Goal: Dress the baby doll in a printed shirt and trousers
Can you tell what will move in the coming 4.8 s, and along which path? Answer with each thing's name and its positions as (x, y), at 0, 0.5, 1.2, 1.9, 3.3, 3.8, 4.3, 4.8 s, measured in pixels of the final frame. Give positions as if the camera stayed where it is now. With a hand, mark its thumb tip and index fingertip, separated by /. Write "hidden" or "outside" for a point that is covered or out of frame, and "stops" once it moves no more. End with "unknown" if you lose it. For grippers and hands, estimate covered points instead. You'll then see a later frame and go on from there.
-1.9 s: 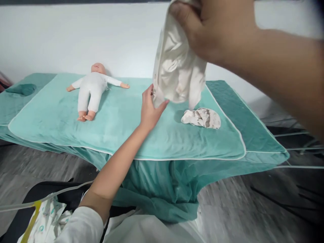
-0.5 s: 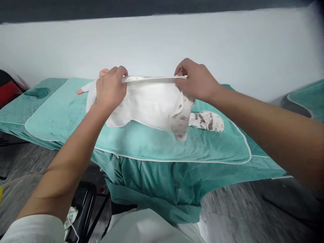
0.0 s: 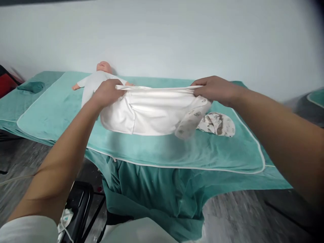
white printed baby shirt: (156, 111) (150, 118) (154, 105) (154, 106) (157, 104) stops
left hand: (124, 92)/(122, 90) (147, 108)/(148, 105) (148, 95)/(144, 88) (149, 96)/(144, 92) (154, 108)/(153, 105) stops
right hand: (196, 96)/(188, 95) (151, 108)/(151, 101) (162, 97)/(167, 87) (159, 96)/(160, 93) (191, 109)/(192, 109) (205, 94)/(207, 94) (202, 99)/(206, 94) (194, 102)/(193, 99)

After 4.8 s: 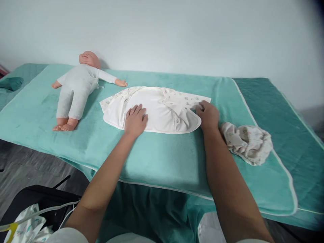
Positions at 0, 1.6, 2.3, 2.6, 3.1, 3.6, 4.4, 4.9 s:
white printed baby shirt: (154, 109) (152, 108) (150, 109) (150, 109) (147, 110) (144, 114) (142, 115) (146, 110)
left hand: (146, 115)/(146, 110) (183, 134)/(182, 129) (189, 138)/(186, 135) (190, 140)/(185, 139) (166, 127)/(169, 126) (125, 128)/(121, 122) (124, 127)/(123, 130) (122, 126)/(122, 122)

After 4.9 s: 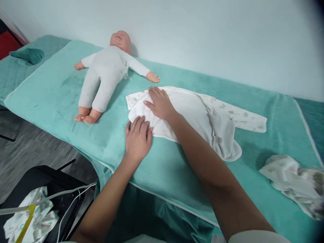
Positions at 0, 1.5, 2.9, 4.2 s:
white printed baby shirt: (182, 115) (188, 118) (183, 118) (161, 115)
left hand: (150, 129)/(150, 124) (143, 129)/(143, 123) (143, 128)/(144, 124) (96, 71)/(104, 76)
right hand: (146, 99)/(148, 90) (162, 99)/(166, 90) (188, 112)/(196, 103) (117, 45)/(123, 50)

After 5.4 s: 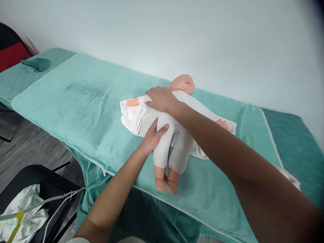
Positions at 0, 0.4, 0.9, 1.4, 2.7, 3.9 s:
white printed baby shirt: (148, 118) (153, 118) (150, 121) (151, 121) (151, 115) (163, 119)
baby doll: (176, 125) (182, 124) (183, 125) (181, 122) (182, 118) (166, 117)
right hand: (149, 100)/(149, 96) (155, 98)/(158, 95) (157, 99)/(160, 97) (152, 103)/(157, 101) (201, 100)/(203, 97) (178, 113)/(181, 101)

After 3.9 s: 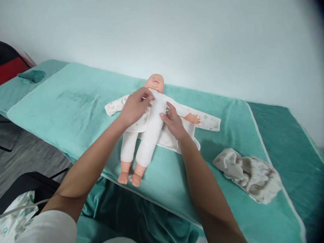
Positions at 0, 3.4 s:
white printed baby shirt: (143, 120) (166, 108)
right hand: (160, 113)/(165, 102) (163, 123)/(166, 102)

